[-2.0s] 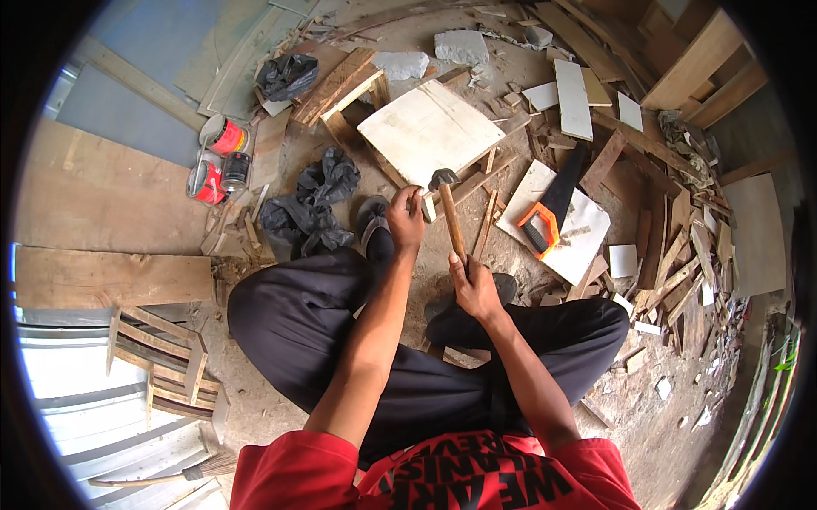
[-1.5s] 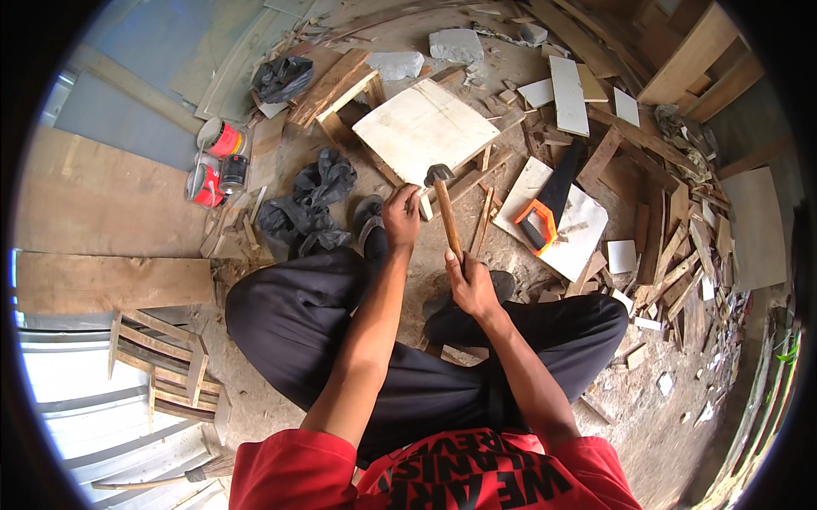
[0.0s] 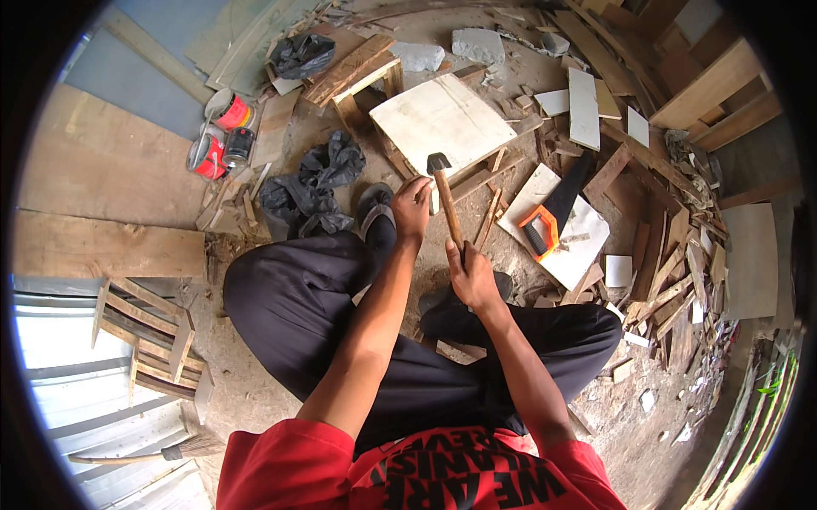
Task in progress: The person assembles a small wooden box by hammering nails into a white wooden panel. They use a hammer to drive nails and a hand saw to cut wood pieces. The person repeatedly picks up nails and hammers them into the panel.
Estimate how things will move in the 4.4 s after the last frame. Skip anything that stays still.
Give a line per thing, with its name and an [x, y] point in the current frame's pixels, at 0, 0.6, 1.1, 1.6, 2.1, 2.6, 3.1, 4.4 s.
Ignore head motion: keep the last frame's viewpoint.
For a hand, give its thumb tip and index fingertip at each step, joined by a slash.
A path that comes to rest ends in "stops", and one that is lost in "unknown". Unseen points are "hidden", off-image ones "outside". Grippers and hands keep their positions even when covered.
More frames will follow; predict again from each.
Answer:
claw hammer with wooden handle: [448, 203] [452, 198] [449, 205] [456, 194] [465, 210] [464, 194] [482, 190] [496, 179]
left hand: [428, 185]/[427, 178] [427, 187]/[428, 179] [431, 190]/[429, 179] [429, 190]/[412, 173] [410, 141]/[414, 160] [414, 142]/[422, 162] stops
right hand: [451, 243]/[461, 261] [453, 238]/[462, 257] [451, 243]/[460, 258] [459, 237]/[463, 261] [470, 250]/[469, 275] [464, 241]/[465, 265] [473, 238]/[467, 258] [484, 231]/[476, 261]

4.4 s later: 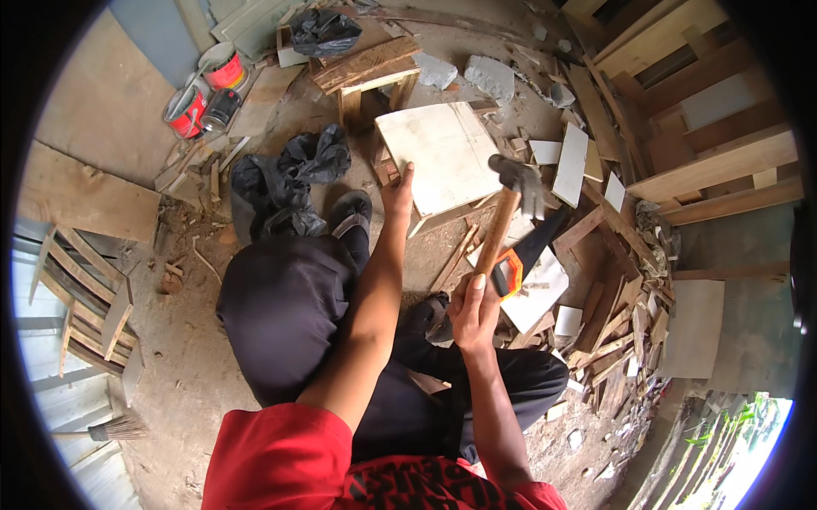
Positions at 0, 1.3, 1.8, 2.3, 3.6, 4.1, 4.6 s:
claw hammer with wooden handle: [499, 226] [493, 305] [425, 285] [430, 284] [497, 213] [511, 172] [507, 248]
small wooden box with white top panel: [439, 157] [443, 160] [443, 160] [443, 160] [444, 166] [460, 172] [455, 172]
left hand: [409, 164]/[412, 179] [332, 184]/[325, 191] [296, 170]/[295, 169] [310, 169]/[307, 162] [381, 114]/[383, 107] [371, 170]/[374, 166] [374, 152]/[373, 148]
right hand: [477, 275]/[458, 300] [471, 318]/[474, 339] [424, 313]/[437, 330] [425, 313]/[437, 330] [470, 226]/[460, 232] [503, 195]/[510, 193] [492, 277]/[497, 277]

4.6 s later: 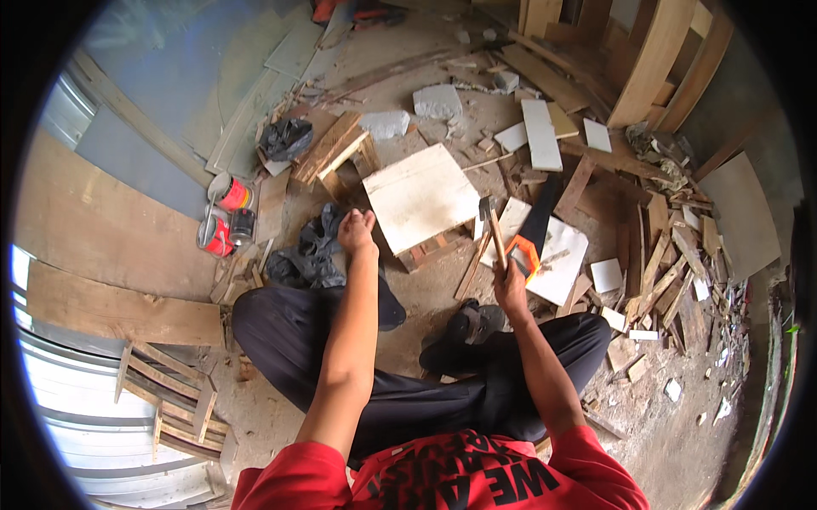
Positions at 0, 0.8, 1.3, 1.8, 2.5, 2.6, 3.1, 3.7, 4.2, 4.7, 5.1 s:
claw hammer with wooden handle: [497, 237] [479, 237] [496, 246] [490, 250] [445, 253] [439, 258] [428, 266] [414, 266] stops
small metal nail: hidden [464, 279] [393, 232] [393, 243] [395, 247] [397, 246] [400, 247] stops
left hand: [359, 213]/[358, 210] [463, 277]/[467, 276] [393, 234]/[393, 230] [391, 242]/[389, 241] [394, 248]/[388, 247] [396, 248]/[389, 247] [400, 249]/[396, 247] stops
right hand: [495, 267]/[501, 266] [470, 276]/[469, 279] [486, 273]/[487, 286] [483, 277]/[485, 286] [440, 284]/[441, 301] [435, 287]/[435, 305] [435, 291]/[431, 311] [425, 289]/[427, 307] stops

